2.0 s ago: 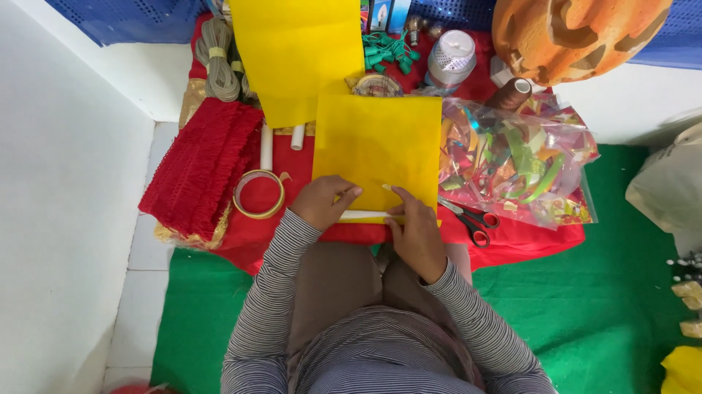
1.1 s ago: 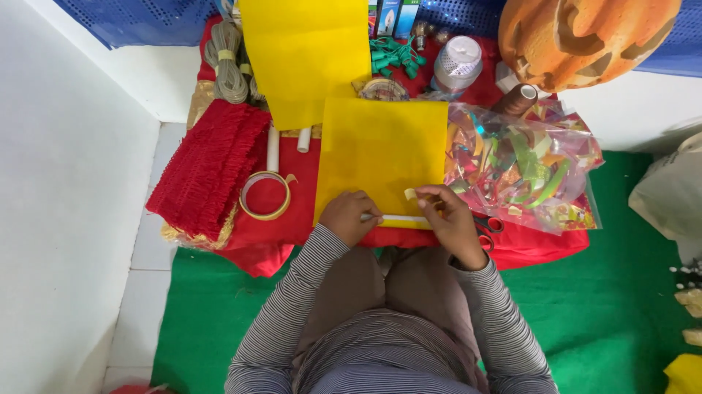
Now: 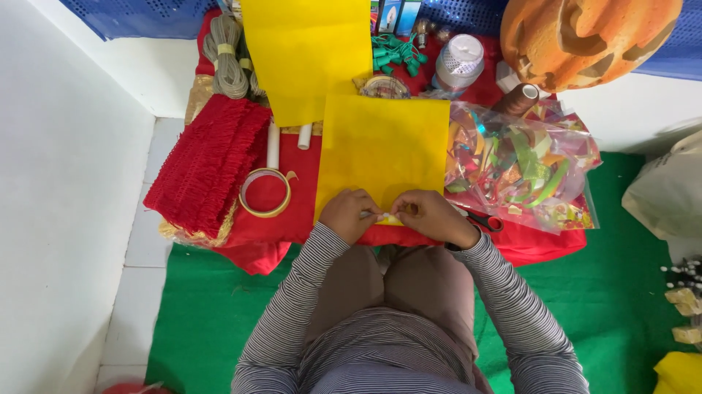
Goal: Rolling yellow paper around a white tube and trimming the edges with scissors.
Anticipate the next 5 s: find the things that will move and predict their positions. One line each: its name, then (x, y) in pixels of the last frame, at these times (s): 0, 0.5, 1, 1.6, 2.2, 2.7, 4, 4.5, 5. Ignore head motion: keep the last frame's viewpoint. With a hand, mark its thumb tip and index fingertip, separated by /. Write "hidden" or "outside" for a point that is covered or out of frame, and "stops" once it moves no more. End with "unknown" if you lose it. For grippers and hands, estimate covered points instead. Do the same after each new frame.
right hand: (396, 216)/(392, 213) (399, 206)/(389, 203) (394, 214)/(374, 196) (388, 212)/(368, 191) (388, 214)/(368, 192) (388, 215)/(376, 191) (391, 219)/(384, 214) (403, 238)/(390, 217) (375, 227)/(372, 216)

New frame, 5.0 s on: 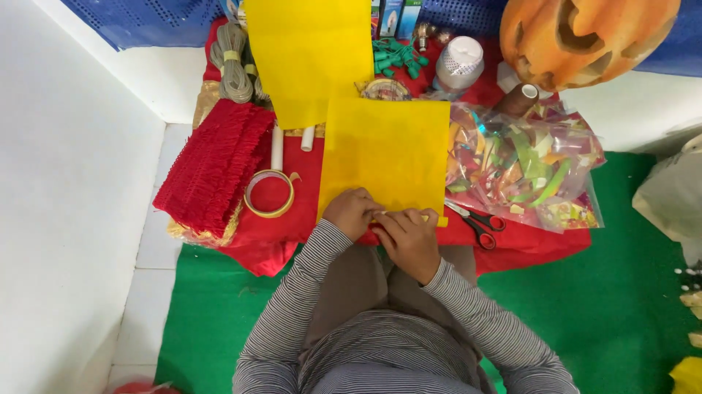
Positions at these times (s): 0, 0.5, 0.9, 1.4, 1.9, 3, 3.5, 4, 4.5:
small piece of tape: hidden hidden hidden hidden hidden (513, 208) (516, 209) (431, 208) (336, 201)
left hand: (376, 210)/(381, 209) (345, 200)/(356, 194) (334, 236)/(333, 210) (332, 214)/(334, 205) stops
right hand: (377, 227)/(375, 216) (377, 219)/(379, 216) (378, 220)/(379, 219) (378, 218)/(378, 217) (459, 195)/(457, 186) (518, 210)/(527, 214) (524, 208)/(528, 209) (436, 204)/(437, 202) (341, 221)/(341, 199)

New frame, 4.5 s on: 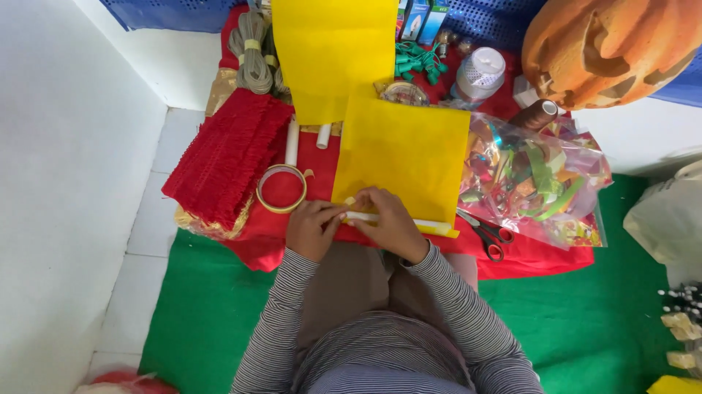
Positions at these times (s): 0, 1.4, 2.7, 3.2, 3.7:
small piece of tape: (350, 201) (347, 217) stops
right hand: (354, 222)/(356, 201) (350, 214)/(354, 214) (349, 216)/(354, 217) (347, 216)/(353, 215) (345, 216)/(352, 212)

